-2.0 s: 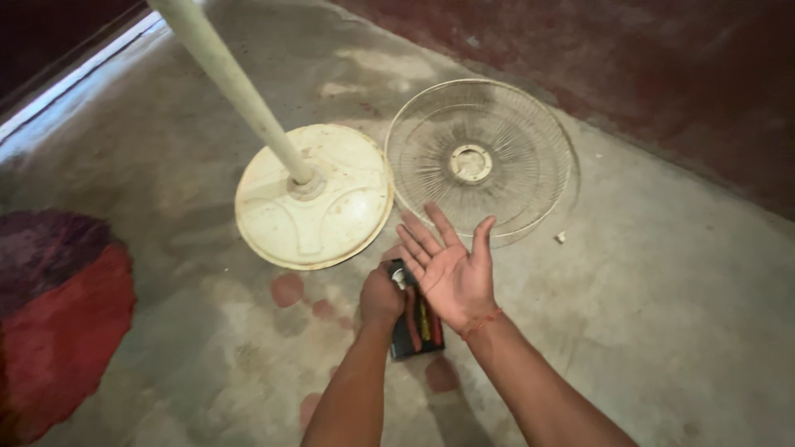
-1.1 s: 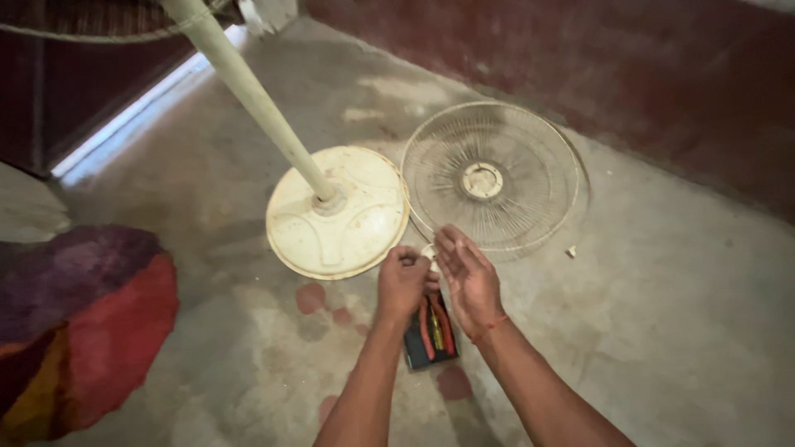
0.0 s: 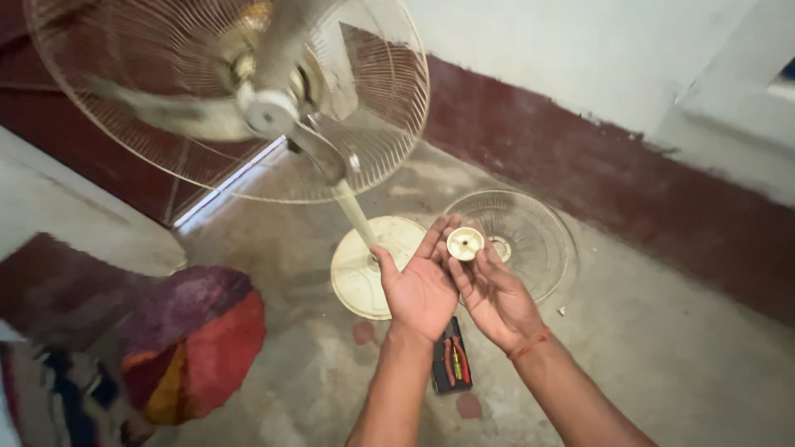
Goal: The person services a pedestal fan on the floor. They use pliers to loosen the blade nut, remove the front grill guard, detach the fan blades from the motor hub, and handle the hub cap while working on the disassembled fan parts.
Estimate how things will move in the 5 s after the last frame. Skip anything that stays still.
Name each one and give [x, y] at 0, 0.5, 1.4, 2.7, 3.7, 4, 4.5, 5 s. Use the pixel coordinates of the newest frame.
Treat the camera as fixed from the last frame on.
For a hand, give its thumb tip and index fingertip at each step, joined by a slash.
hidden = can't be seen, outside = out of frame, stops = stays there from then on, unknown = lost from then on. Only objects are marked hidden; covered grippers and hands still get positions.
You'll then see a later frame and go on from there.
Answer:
round cream hub cap: [465, 243] [445, 190] [291, 154] [336, 65] [280, 166] [299, 164] [312, 170] [314, 165]
cream pedestal fan: [273, 112] [273, 112] [273, 112] [273, 112] [273, 112] [273, 112] [282, 104] [291, 104]
left hand: [368, 242]/[446, 216] [252, 192]/[407, 136] [103, 146]/[275, 111] [304, 22]/[349, 36] outside outside [278, 93]/[325, 88] [283, 95]/[332, 93]
right hand: [483, 252]/[467, 224] [477, 192]/[454, 162] [299, 153]/[316, 128] [337, 62]/[361, 55] [269, 156]/[315, 154] [283, 167]/[326, 166] [294, 177]/[335, 168] [295, 168]/[336, 161]

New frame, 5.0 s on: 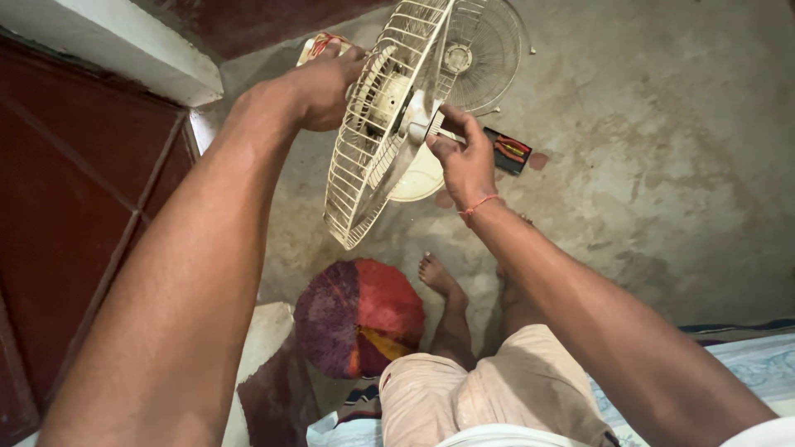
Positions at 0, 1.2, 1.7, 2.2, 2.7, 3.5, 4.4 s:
round cream hub cap: [435, 125] [425, 121] [418, 123] [418, 123] [420, 125] [427, 124] [430, 123]
left hand: [365, 105]/[383, 66] [340, 54]/[353, 22] [422, 142]/[416, 110] [393, 135]/[397, 99] [407, 109]/[386, 101] [414, 117]/[394, 95] [417, 113]/[400, 92]
right hand: [430, 140]/[441, 107] [426, 131]/[435, 112] [420, 132]/[432, 112] [417, 138]/[429, 111] [434, 130]/[437, 112] [445, 124]/[443, 105] [487, 91]/[455, 99]

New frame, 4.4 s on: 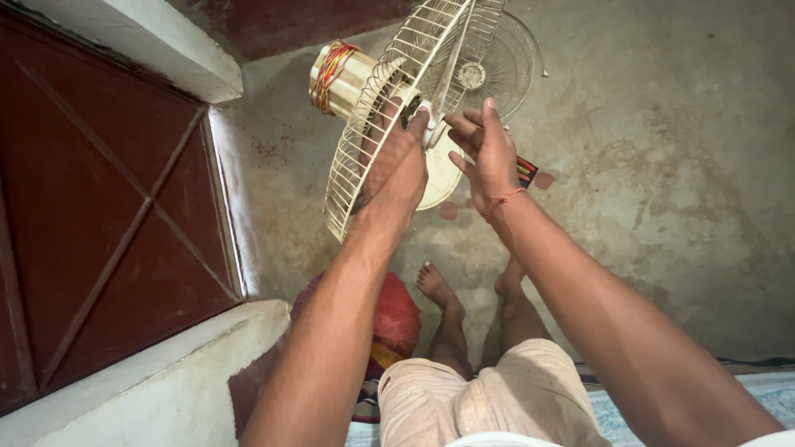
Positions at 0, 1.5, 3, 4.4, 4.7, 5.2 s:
left hand: [424, 122]/[411, 101] [421, 111]/[398, 93] [427, 109]/[402, 117] [424, 109]/[411, 122] [425, 112]/[411, 120] [426, 110]/[416, 129]
right hand: [493, 105]/[464, 112] [468, 111]/[453, 126] [429, 145]/[442, 122] [442, 122]/[431, 141] [431, 142]/[443, 121] [445, 118]/[431, 133]

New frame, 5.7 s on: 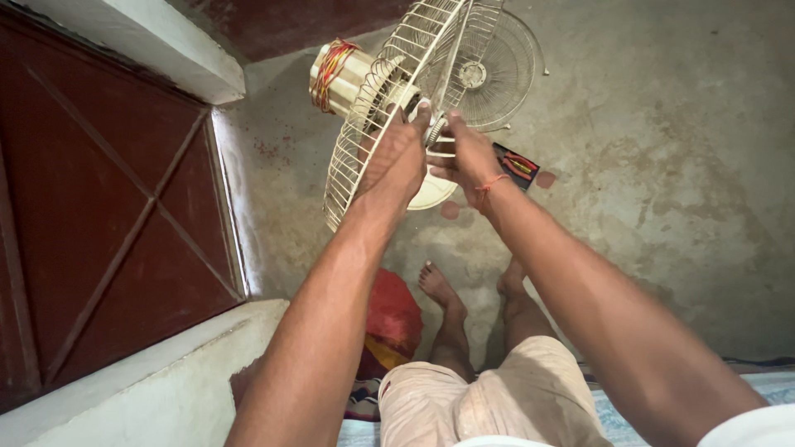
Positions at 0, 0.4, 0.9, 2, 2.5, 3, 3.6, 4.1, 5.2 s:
left hand: [427, 105]/[414, 123] [426, 107]/[411, 114] [426, 107]/[415, 122] [425, 111]/[399, 91] [429, 117]/[405, 96] [424, 116]/[409, 100] [421, 127]/[415, 105] [421, 122]/[405, 105] [421, 119]/[403, 108]
right hand: [453, 118]/[439, 134] [432, 135]/[445, 117] [442, 125]/[440, 128] [444, 126]/[445, 127] [441, 120]/[438, 130] [442, 121]/[434, 132] [441, 127]/[447, 125] [442, 121]/[440, 134] [443, 122]/[441, 125]

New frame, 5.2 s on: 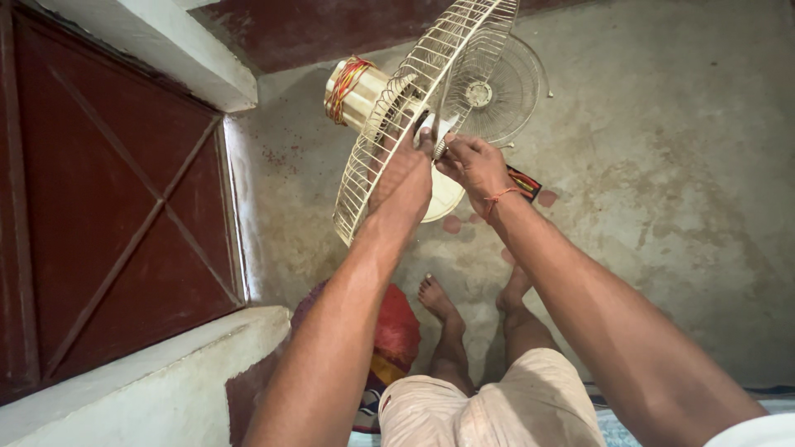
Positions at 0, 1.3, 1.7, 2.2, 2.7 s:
left hand: [429, 133]/[412, 122] [430, 136]/[420, 122] [433, 140]/[431, 119] [431, 133]/[418, 117] [422, 154]/[432, 122]
right hand: [449, 137]/[447, 140] [460, 134]/[451, 141] [452, 139]/[444, 141] [466, 137]/[462, 135] [452, 137]/[445, 140]

